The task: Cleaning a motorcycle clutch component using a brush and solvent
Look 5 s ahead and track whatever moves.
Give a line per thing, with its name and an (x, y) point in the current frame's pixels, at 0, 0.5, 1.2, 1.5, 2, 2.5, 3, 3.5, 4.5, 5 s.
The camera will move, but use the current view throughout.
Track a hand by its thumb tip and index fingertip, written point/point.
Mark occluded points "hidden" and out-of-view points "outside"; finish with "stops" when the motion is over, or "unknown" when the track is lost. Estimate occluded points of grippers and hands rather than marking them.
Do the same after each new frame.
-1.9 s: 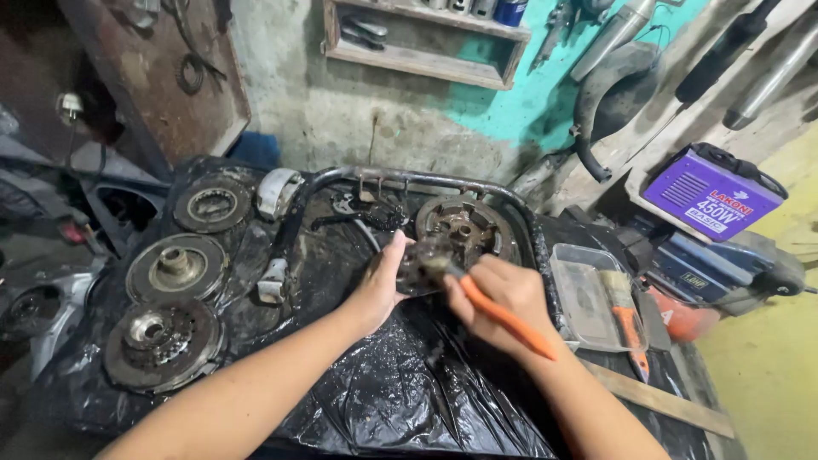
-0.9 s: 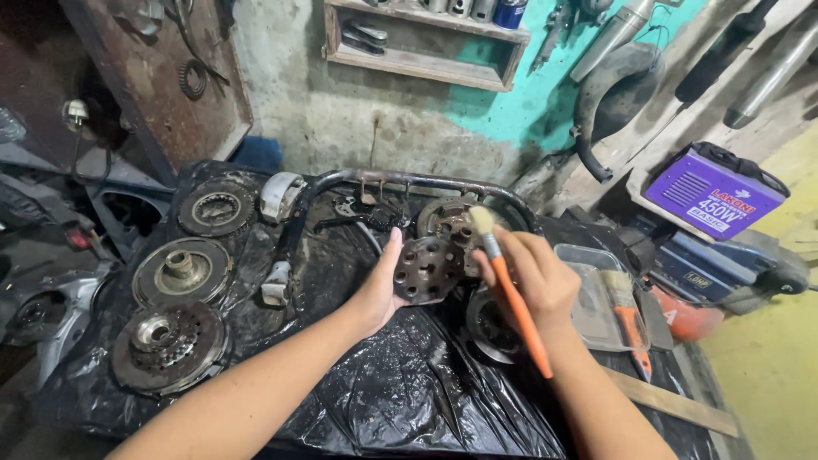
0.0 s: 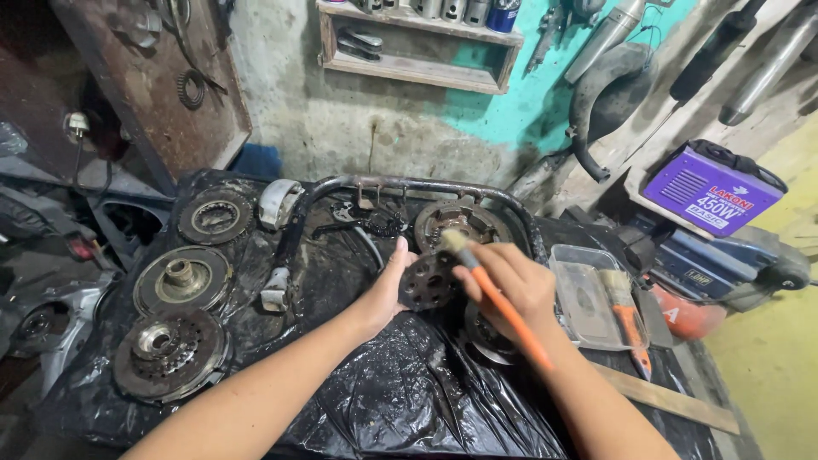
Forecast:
round perforated metal clutch plate: (428, 281) (420, 263) (424, 273) (419, 275) (419, 279) (422, 280) (417, 279) (417, 278) (418, 275) (414, 265)
slim orange-handled brush: (496, 298) (448, 337) (446, 344) (476, 304) (484, 305) (496, 300) (486, 301) (486, 302) (487, 295) (460, 314)
left hand: (402, 240)/(433, 267) (384, 227)/(433, 249) (397, 232)/(435, 262) (401, 230)/(430, 247) (405, 233)/(432, 248) (420, 230)/(435, 247) (404, 234)/(444, 255) (404, 237)/(448, 261) (401, 231)/(441, 253) (387, 224)/(438, 251)
right hand: (462, 273)/(466, 252) (419, 323)/(418, 291) (412, 331)/(412, 292) (444, 285)/(436, 262) (452, 280)/(441, 259) (460, 273)/(450, 252) (453, 279)/(441, 257) (451, 281)/(439, 259) (457, 273)/(454, 248) (425, 307)/(417, 281)

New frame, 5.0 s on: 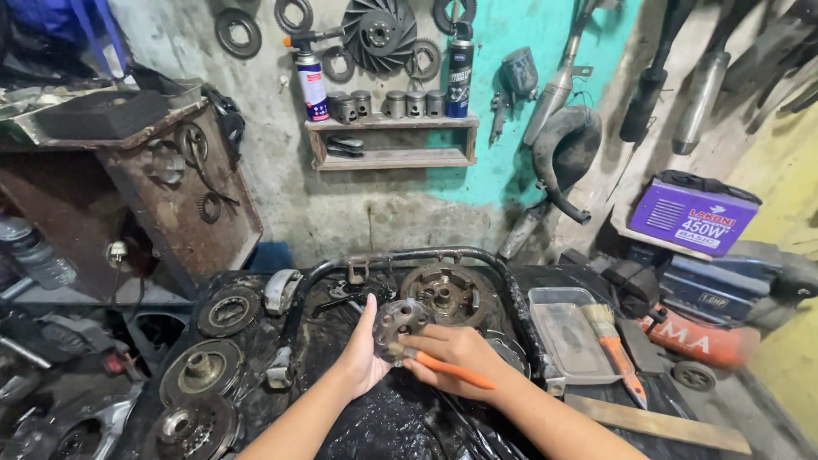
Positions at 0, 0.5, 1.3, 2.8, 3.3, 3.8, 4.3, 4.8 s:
slim orange-handled brush: (440, 365) (433, 373) (446, 359) (438, 373) (455, 353) (455, 353) (447, 362) (434, 383)
left hand: (372, 295)/(422, 312) (377, 298)/(425, 321) (382, 300)/(423, 321) stops
right hand: (407, 363)/(398, 341) (407, 361)/(400, 339) (415, 350)/(408, 326) (409, 366)/(399, 342) (419, 334)/(415, 313) (421, 335)/(419, 313) (409, 356)/(403, 333) (402, 381)/(393, 365)

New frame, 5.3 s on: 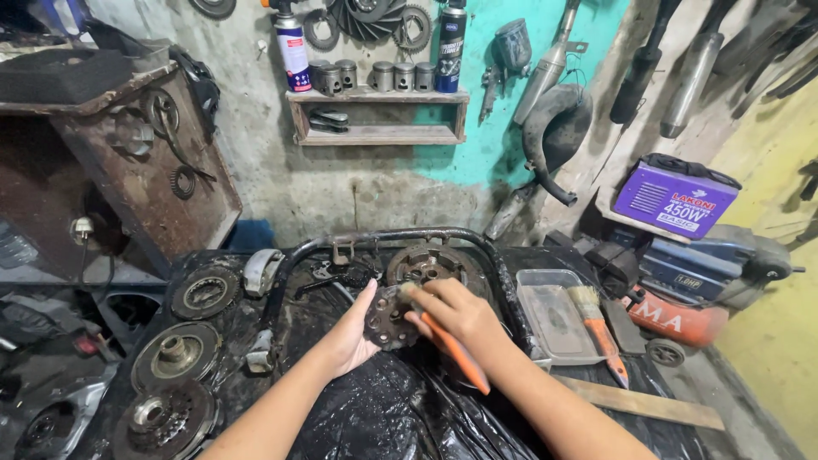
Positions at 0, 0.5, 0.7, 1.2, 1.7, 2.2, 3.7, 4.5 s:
slim orange-handled brush: (442, 337) (437, 343) (450, 329) (432, 351) (422, 365) (446, 334) (421, 368) (416, 370)
right hand: (412, 315)/(410, 296) (402, 333)/(401, 316) (421, 308)/(417, 289) (396, 342)/(387, 321) (390, 361)/(378, 341) (418, 311)/(414, 294) (386, 359)/(385, 343) (383, 370)/(373, 354)

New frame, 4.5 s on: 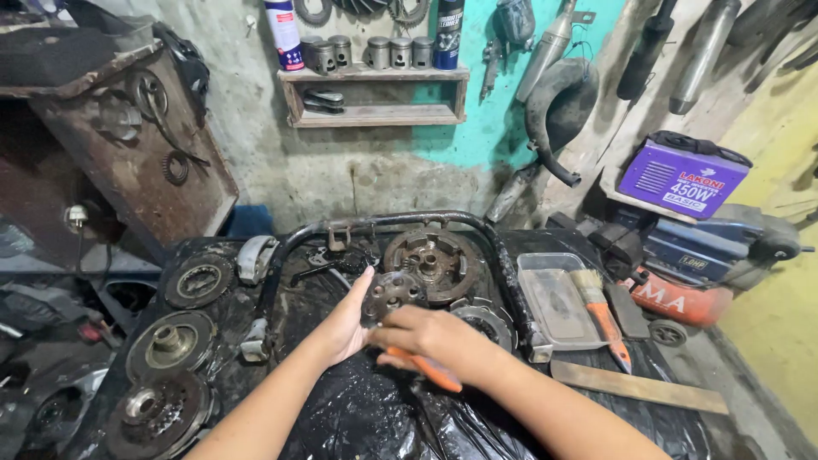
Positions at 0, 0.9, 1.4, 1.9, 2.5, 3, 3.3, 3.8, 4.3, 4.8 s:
slim orange-handled brush: (414, 359) (446, 319) (409, 368) (409, 363) (430, 327) (431, 340) (432, 338) (445, 323) (433, 339) (421, 356)
left hand: (373, 269)/(408, 297) (371, 269)/(412, 284) (374, 270)/(411, 290) (374, 267)/(411, 287) (380, 264)/(408, 280) (374, 265)/(409, 288) (372, 263)/(412, 293) (380, 265)/(409, 281) (375, 269)/(405, 284) (374, 270)/(410, 287)
right hand: (380, 359)/(370, 343) (414, 303)/(405, 276) (376, 358)/(369, 342) (373, 353)/(367, 339) (404, 298)/(398, 280) (392, 327)/(388, 310) (396, 317)/(391, 301) (414, 299)/(408, 280) (393, 336)/(389, 317) (389, 351)/(376, 336)

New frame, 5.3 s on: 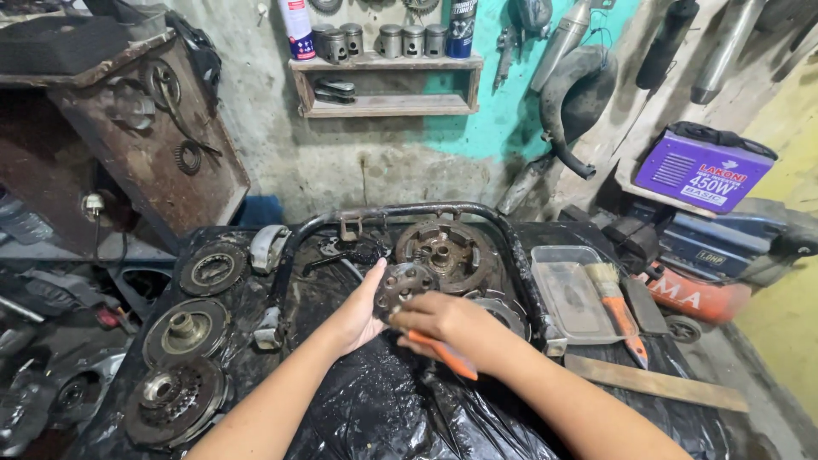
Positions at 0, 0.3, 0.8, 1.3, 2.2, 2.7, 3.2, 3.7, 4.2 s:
slim orange-handled brush: (431, 344) (459, 316) (438, 341) (431, 350) (461, 319) (435, 345) (430, 350) (465, 314) (449, 326)
left hand: (385, 258)/(417, 275) (391, 256)/(420, 273) (387, 257)/(420, 275) (385, 260)/(416, 274) (395, 268)/(416, 272) (395, 269)/(415, 272) (393, 266)/(411, 268) (399, 267)/(418, 270) (381, 257)/(419, 272)
right hand: (397, 340)/(393, 324) (425, 294)/(421, 278) (411, 328)/(405, 317) (399, 348)/(396, 335) (419, 301)/(415, 284) (403, 338)/(398, 326) (396, 341)/(396, 330) (431, 291)/(428, 273) (411, 307)/(406, 289)

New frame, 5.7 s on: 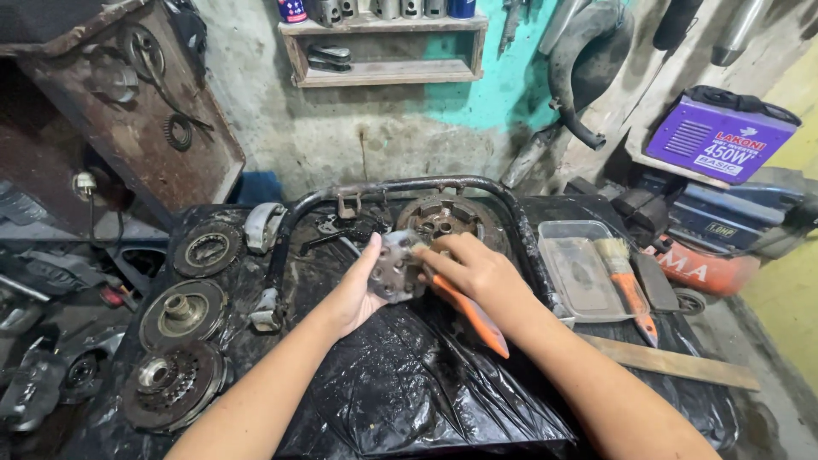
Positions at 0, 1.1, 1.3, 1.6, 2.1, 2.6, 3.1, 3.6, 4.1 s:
slim orange-handled brush: (460, 300) (448, 317) (471, 290) (443, 330) (468, 288) (438, 342) (455, 308) (459, 302) (443, 326)
left hand: (381, 232)/(414, 241) (388, 250)/(411, 249) (392, 249)/(417, 247) (389, 249)/(415, 247) (394, 249)/(416, 248) (398, 251)/(411, 248) (393, 248)/(424, 251) (387, 239)/(406, 252) (368, 249)/(395, 254)
right hand: (429, 278)/(424, 256) (408, 313)/(398, 296) (429, 270)/(424, 247) (400, 313)/(394, 296) (436, 269)/(431, 242) (400, 324)/(397, 303) (418, 277)/(413, 254) (416, 276)/(410, 254) (393, 312)/(388, 294)

